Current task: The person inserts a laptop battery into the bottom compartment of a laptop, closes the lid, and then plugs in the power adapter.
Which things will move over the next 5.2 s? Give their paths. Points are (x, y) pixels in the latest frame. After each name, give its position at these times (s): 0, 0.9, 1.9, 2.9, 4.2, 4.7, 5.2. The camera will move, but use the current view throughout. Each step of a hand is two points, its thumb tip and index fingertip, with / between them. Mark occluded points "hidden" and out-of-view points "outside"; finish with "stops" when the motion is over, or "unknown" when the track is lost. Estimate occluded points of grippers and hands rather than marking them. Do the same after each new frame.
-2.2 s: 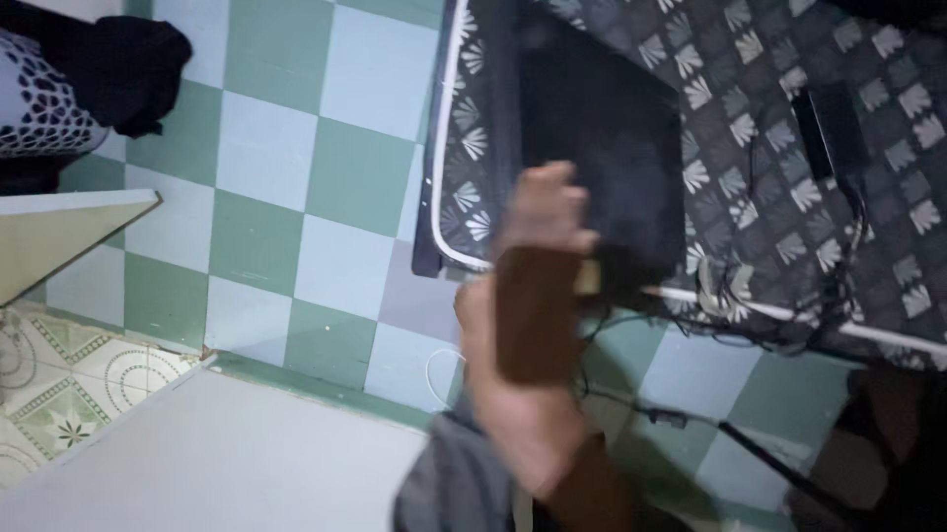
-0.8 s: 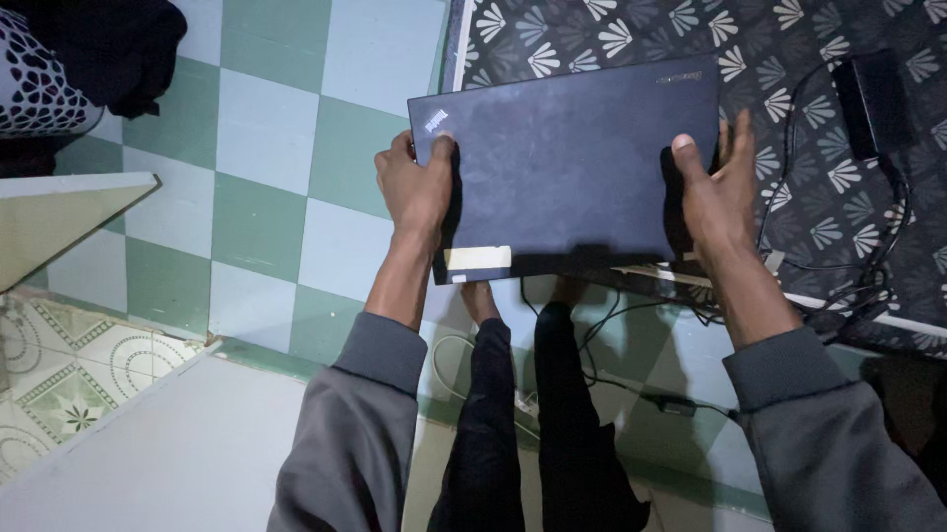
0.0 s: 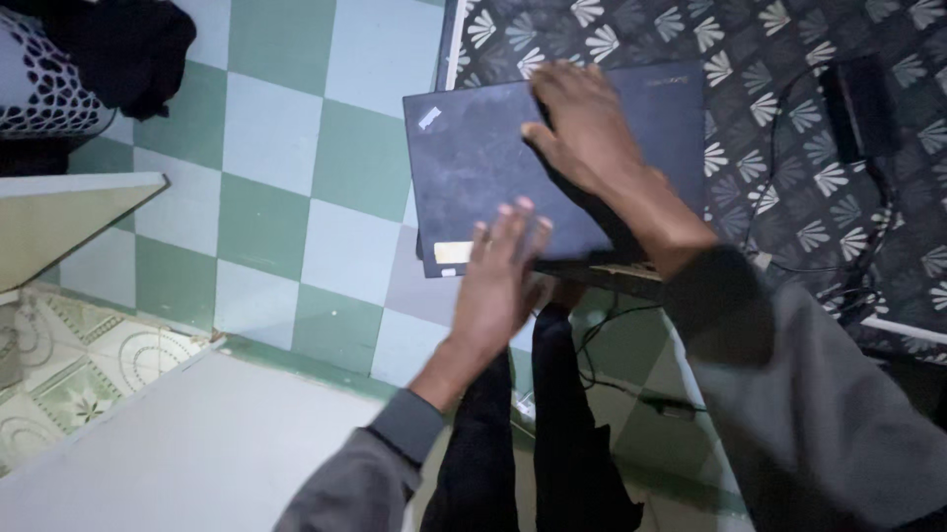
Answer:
black ThinkPad laptop: (550, 170) (558, 164) (577, 170) (599, 232) (588, 172) (561, 175) (562, 181)
left hand: (543, 287)/(542, 221) (557, 270)/(556, 226) (577, 279)/(535, 254) (556, 276)/(569, 273) (580, 263)/(571, 237) (565, 257)/(549, 253) (574, 267)/(552, 259)
right hand: (520, 129)/(533, 67) (499, 121)/(516, 63) (526, 132)/(551, 71) (539, 212)/(561, 142) (589, 161)/(606, 82) (576, 174)/(600, 69) (581, 174)/(601, 74)

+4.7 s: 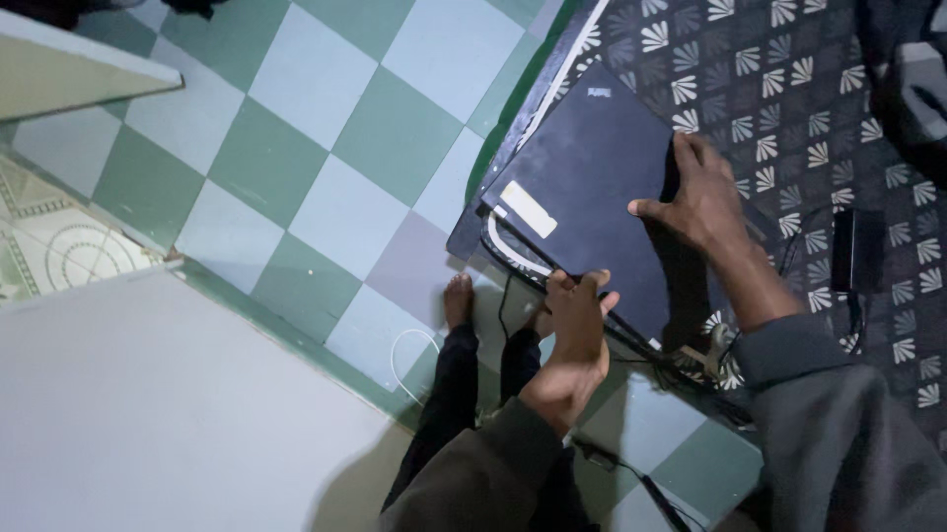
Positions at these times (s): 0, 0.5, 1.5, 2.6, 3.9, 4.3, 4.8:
black ThinkPad laptop: (618, 207) (614, 213) (666, 252) (638, 223) (634, 227) (641, 230) (640, 222)
left hand: (599, 279)/(580, 271) (599, 290)/(574, 278) (612, 224)/(574, 200) (529, 307)/(520, 260) (519, 261)/(488, 235) (527, 254)/(492, 230) (508, 264)/(495, 237)
right hand: (631, 210)/(683, 130) (632, 213)/(678, 135) (706, 301)/(702, 311) (593, 316)/(611, 265) (700, 325)/(736, 323) (727, 322)/(770, 325) (696, 333)/(736, 317)

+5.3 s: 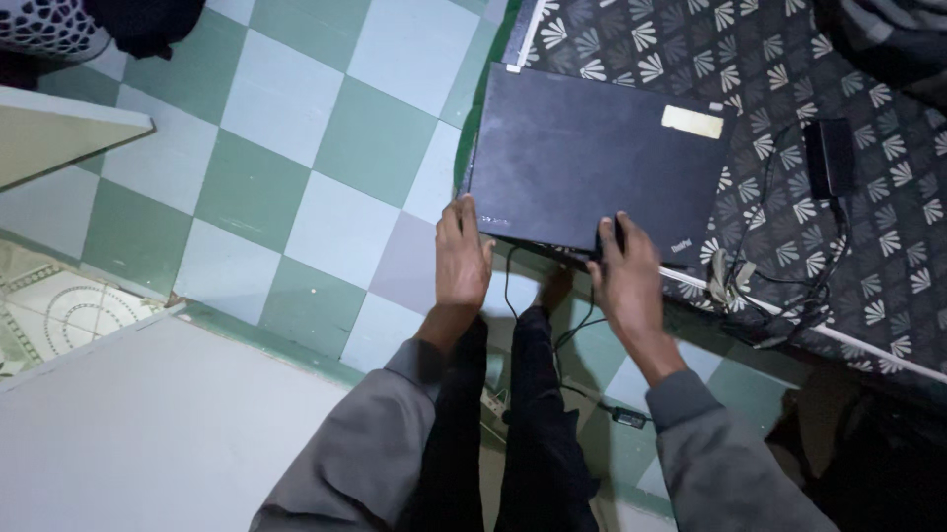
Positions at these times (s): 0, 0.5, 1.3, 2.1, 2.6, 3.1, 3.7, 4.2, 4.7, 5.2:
black power adapter with cable: (796, 251) (796, 251) (796, 251) (776, 261) (753, 264) (794, 276) (799, 241) (732, 213) (685, 218) (673, 218)
left hand: (490, 243)/(468, 194) (498, 224)/(549, 179) (509, 217)/(551, 177) (541, 244)/(560, 177) (580, 297)/(593, 266) (577, 258)/(586, 240) (736, 248)/(746, 242) (670, 180)/(684, 167) (645, 192)/(658, 209) (644, 190)/(652, 203)
right hand: (594, 263)/(611, 222) (576, 255)/(599, 193) (632, 268)/(643, 219) (724, 299)/(724, 304) (748, 320)/(754, 328) (861, 325)/(867, 330) (905, 196)/(865, 221) (729, 237)/(729, 219) (756, 187)/(764, 136) (666, 162)/(638, 131)

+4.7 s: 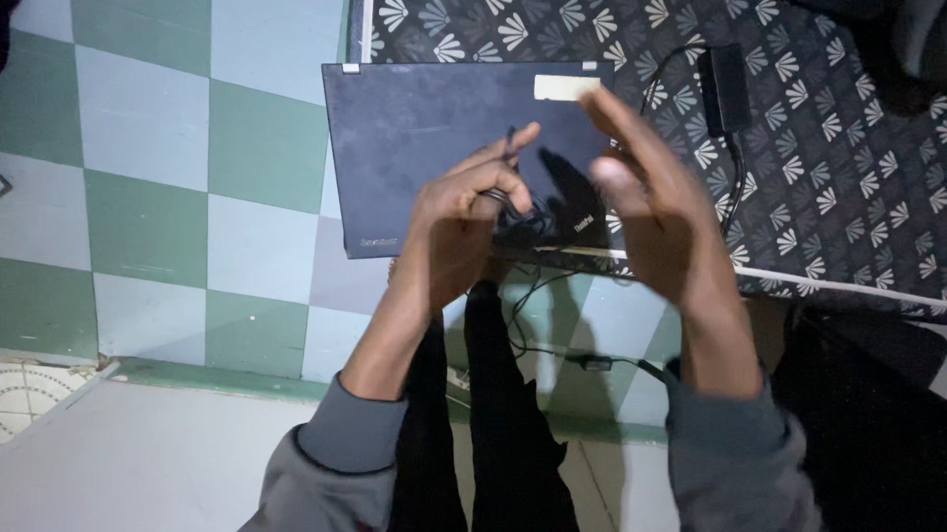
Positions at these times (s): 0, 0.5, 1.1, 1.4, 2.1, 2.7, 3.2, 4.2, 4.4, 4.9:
black power adapter with cable: (555, 199) (541, 204) (538, 221) (505, 235) (518, 228) (508, 201) (527, 162) (612, 244) (656, 235) (758, 247)
left hand: (497, 184)/(515, 200) (496, 181)/(504, 197) (367, 135)/(390, 120) (376, 135)/(396, 114) (420, 150)/(440, 130) (371, 114)/(409, 135) (458, 135)/(449, 68) (537, 136)/(524, 131) (557, 133)/(553, 119) (643, 172)/(640, 163)
right hand: (606, 160)/(608, 97) (510, 146)/(479, 111) (677, 173)/(686, 165) (544, 265)/(547, 245) (560, 244)/(568, 222) (555, 242)/(542, 223) (591, 170)/(574, 171) (646, 326)/(626, 322) (701, 346)/(692, 327) (891, 358)/(869, 334)

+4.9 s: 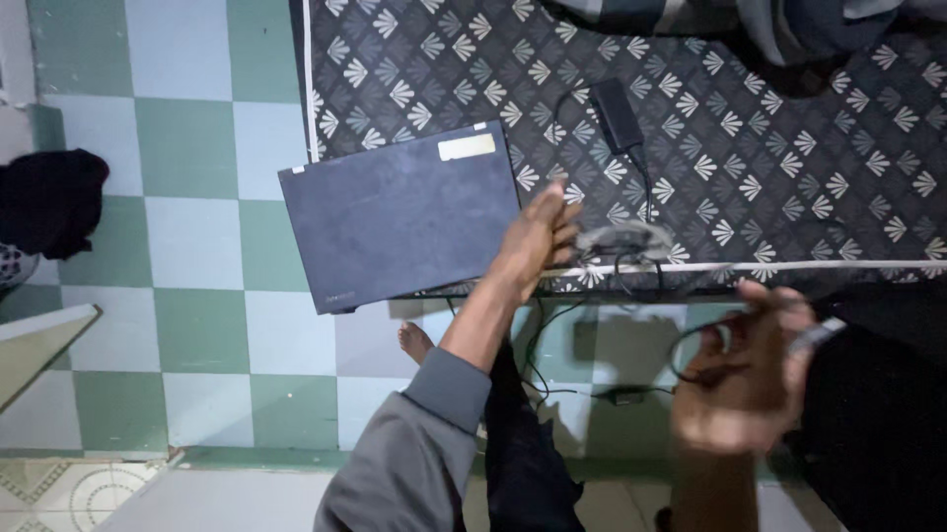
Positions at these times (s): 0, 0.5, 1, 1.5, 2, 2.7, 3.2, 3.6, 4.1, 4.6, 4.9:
black power adapter with cable: (636, 244) (592, 238) (517, 218) (488, 242) (528, 235) (495, 128) (487, 142) (511, 141) (497, 129) (520, 152) (515, 153)
left hand: (555, 193)/(562, 184) (523, 270)/(523, 245) (321, 201)/(353, 183) (323, 199)/(324, 189) (317, 193)/(308, 175) (389, 199)/(387, 190) (358, 197)/(350, 193) (310, 197)/(308, 221) (324, 208)/(352, 233) (311, 194)/(337, 212) (318, 187)/(335, 183)
right hand: (791, 324)/(779, 304) (541, 292)/(538, 278) (534, 327)/(525, 284) (462, 249)/(455, 244) (644, 234)/(649, 241) (541, 45)/outside (445, 219)/(453, 194) (550, 123)/(544, 96) (532, 149)/(504, 115) (648, 200)/(614, 158) (418, 200)/(413, 180)

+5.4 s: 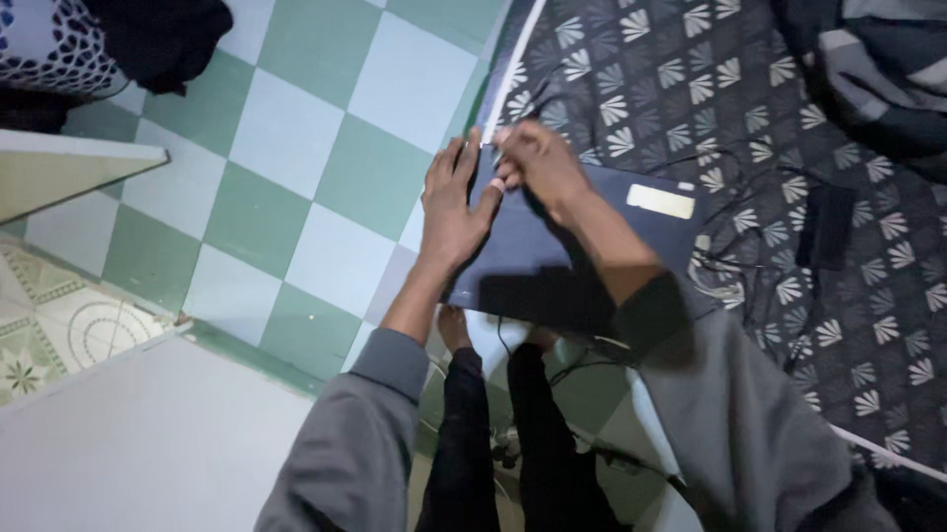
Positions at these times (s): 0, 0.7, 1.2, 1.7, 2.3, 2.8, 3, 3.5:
black ThinkPad laptop: (570, 248) (573, 239) (629, 247) (626, 283) (621, 312) stops
black power adapter with cable: (718, 222) (712, 195) (746, 160) (729, 204) (705, 223) (705, 246) stops
left hand: (493, 186)/(470, 134) (500, 158)/(464, 156) (536, 116)/(513, 107) (464, 183)/(481, 183) (461, 230)/(486, 204) (463, 242)/(481, 218) (475, 226)/(489, 211) (480, 227)/(482, 216)
right hand: (504, 140)/(498, 149) (533, 116)/(546, 130) (614, 122)/(612, 136) (587, 180)/(577, 187) (559, 218)/(560, 219) (547, 233)/(555, 234) (554, 233)/(557, 237) (559, 227)/(562, 230)

